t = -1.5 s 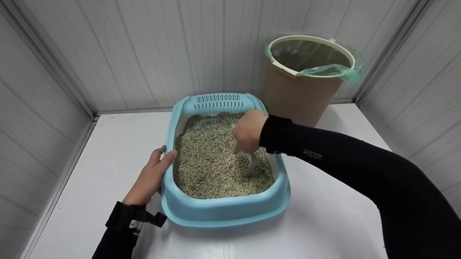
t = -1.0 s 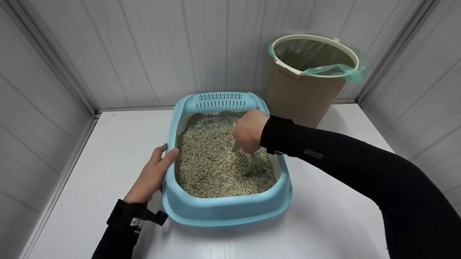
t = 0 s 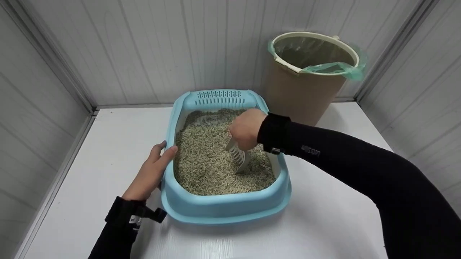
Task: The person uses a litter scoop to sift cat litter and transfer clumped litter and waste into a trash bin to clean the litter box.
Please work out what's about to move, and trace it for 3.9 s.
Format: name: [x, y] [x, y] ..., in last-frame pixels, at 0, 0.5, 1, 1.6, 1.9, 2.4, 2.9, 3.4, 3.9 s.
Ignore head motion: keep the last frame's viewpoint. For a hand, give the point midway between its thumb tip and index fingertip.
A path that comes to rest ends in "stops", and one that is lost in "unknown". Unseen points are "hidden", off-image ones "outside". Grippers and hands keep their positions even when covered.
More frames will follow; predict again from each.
white slotted litter scoop: [239, 157] [221, 164] [214, 170] [211, 171] [205, 175] [199, 174] [196, 164] [203, 147] [210, 121]
right hand: [243, 137] [229, 159] [221, 169] [218, 172] [219, 174] [218, 172] [217, 165] [223, 151] [233, 131]

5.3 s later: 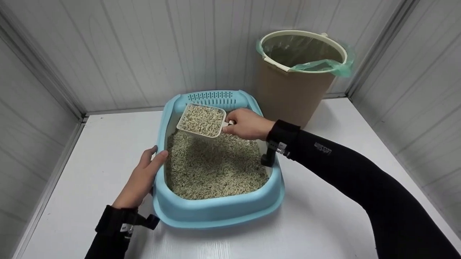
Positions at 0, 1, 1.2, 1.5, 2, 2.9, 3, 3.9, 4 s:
white slotted litter scoop: [203, 121] [208, 119] [209, 120] [210, 118] [211, 122] [211, 115] [211, 116] [212, 121] [214, 116]
right hand: [227, 128] [232, 125] [233, 124] [235, 125] [235, 124] stops

